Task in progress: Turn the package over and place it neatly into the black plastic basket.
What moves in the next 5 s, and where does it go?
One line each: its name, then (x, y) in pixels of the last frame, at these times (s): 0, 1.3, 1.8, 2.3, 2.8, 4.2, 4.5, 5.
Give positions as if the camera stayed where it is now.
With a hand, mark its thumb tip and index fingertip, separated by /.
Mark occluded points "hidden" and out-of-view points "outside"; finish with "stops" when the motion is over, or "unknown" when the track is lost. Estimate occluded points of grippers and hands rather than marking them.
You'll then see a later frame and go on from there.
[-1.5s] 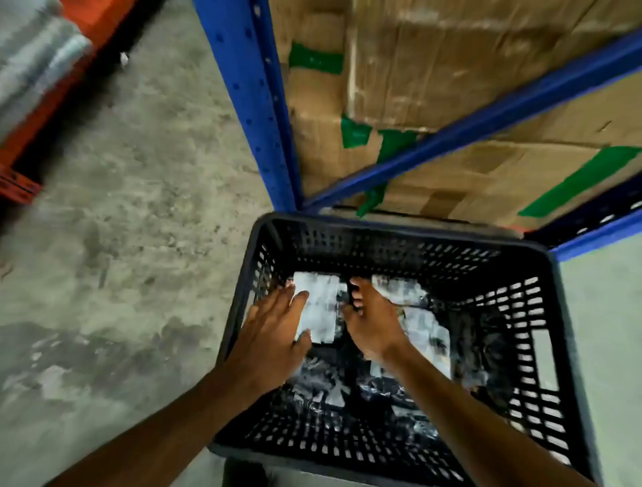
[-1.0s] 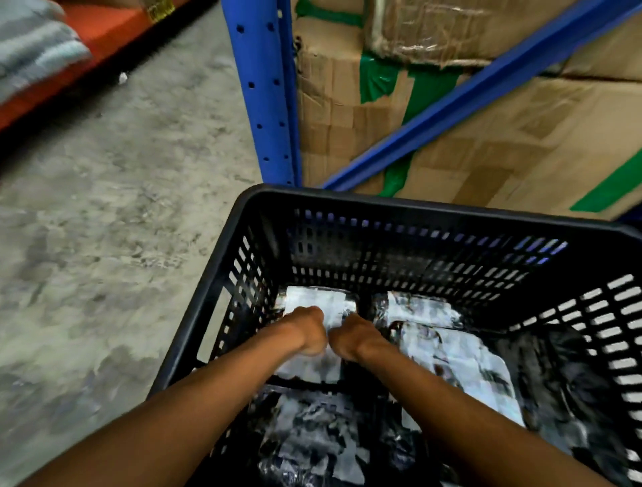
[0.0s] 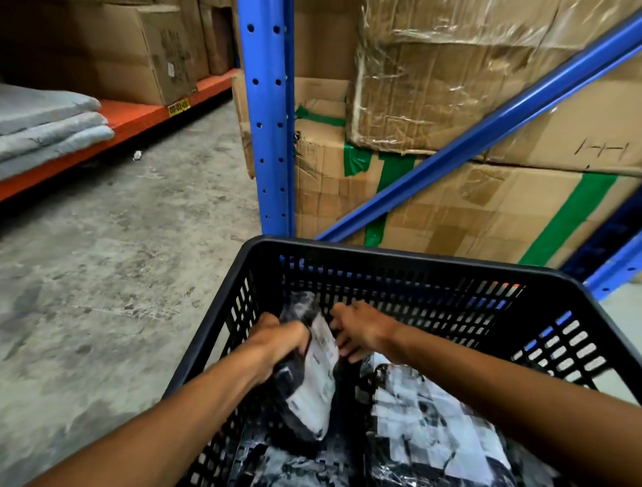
small black-wrapped package with white label: (304, 367) (292, 384) (293, 384) (282, 437) stops
black-wrapped package with white label: (301, 470) (301, 470) (301, 470) (301, 470) outside (293, 376) (288, 375) (284, 372)
left hand: (307, 346)/(293, 336) (281, 371)/(278, 359) (261, 409)/(293, 349) (268, 445)/(283, 417) (254, 485)/(283, 431) (285, 326)/(269, 323) (295, 339)/(275, 321) (280, 343)/(278, 322)
right hand: (341, 306)/(328, 328) (295, 442)/(320, 364) (312, 433)/(311, 363) (289, 455)/(296, 431) (289, 481)/(305, 467) (320, 324)/(334, 323) (302, 335)/(336, 324) (301, 345)/(330, 340)

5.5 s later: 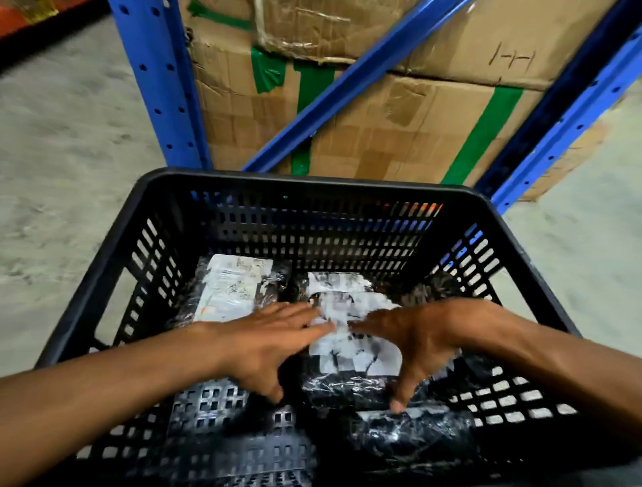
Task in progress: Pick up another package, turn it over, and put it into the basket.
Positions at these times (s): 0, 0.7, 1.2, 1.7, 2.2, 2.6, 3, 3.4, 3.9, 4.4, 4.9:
large black-wrapped package with white label: (353, 346) (385, 265) (332, 271) (225, 291) (235, 290) (227, 287) stops
small black-wrapped package with white label: (338, 283) (338, 283) (338, 283) (338, 283) (338, 283) (338, 283) (342, 310) (336, 301) (363, 295) (369, 290) (347, 314)
left hand: (290, 386)/(336, 310) (335, 243)/(335, 215) (299, 199)/(304, 203) (221, 240)/(206, 227) (250, 269)/(233, 233) (337, 362)/(342, 342) (326, 333)/(325, 313) (370, 284)/(335, 288) (344, 301)/(358, 303) (356, 298)/(341, 289) (336, 336)/(324, 318)
right hand: (393, 408)/(347, 321) (403, 265)/(405, 233) (380, 200)/(371, 210) (249, 260)/(269, 261) (289, 254)/(296, 270) (366, 373)/(376, 374) (372, 305)/(377, 310) (365, 266)/(360, 289) (382, 254)/(382, 278) (380, 263)/(385, 271) (352, 308)/(361, 288)

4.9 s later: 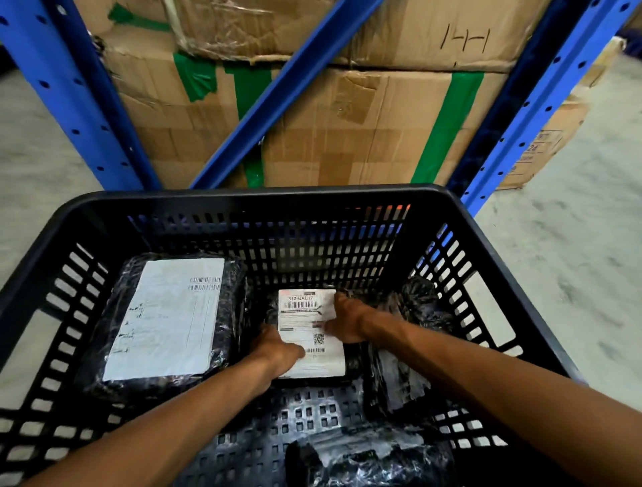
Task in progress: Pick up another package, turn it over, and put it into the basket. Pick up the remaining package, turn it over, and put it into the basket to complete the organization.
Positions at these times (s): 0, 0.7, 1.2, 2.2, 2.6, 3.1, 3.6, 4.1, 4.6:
small black-wrapped package with white label: (311, 334) (301, 394) stops
black-wrapped package with loose white label: (409, 356) (409, 363) (366, 306) (325, 315) (351, 336) (319, 327) (305, 332) (290, 380) (290, 380)
black-wrapped package with barcode label: (369, 459) (369, 459) (369, 459) (369, 459) (369, 459) (369, 459) (369, 459) (343, 419) (346, 319)
left hand: (306, 357)/(296, 336) (379, 365)/(351, 319) (403, 327)/(354, 263) (292, 286)/(298, 289) (314, 263)/(305, 242) (303, 309)/(269, 280) (301, 336)/(309, 297) (318, 436)/(337, 357) (323, 299)/(318, 275)
right hand: (323, 324)/(334, 299) (386, 322)/(390, 279) (339, 252)/(371, 232) (355, 257)/(363, 249) (363, 285)/(361, 266) (358, 324)/(362, 324) (353, 375)/(356, 332) (356, 431)/(336, 370) (372, 279)/(361, 263)

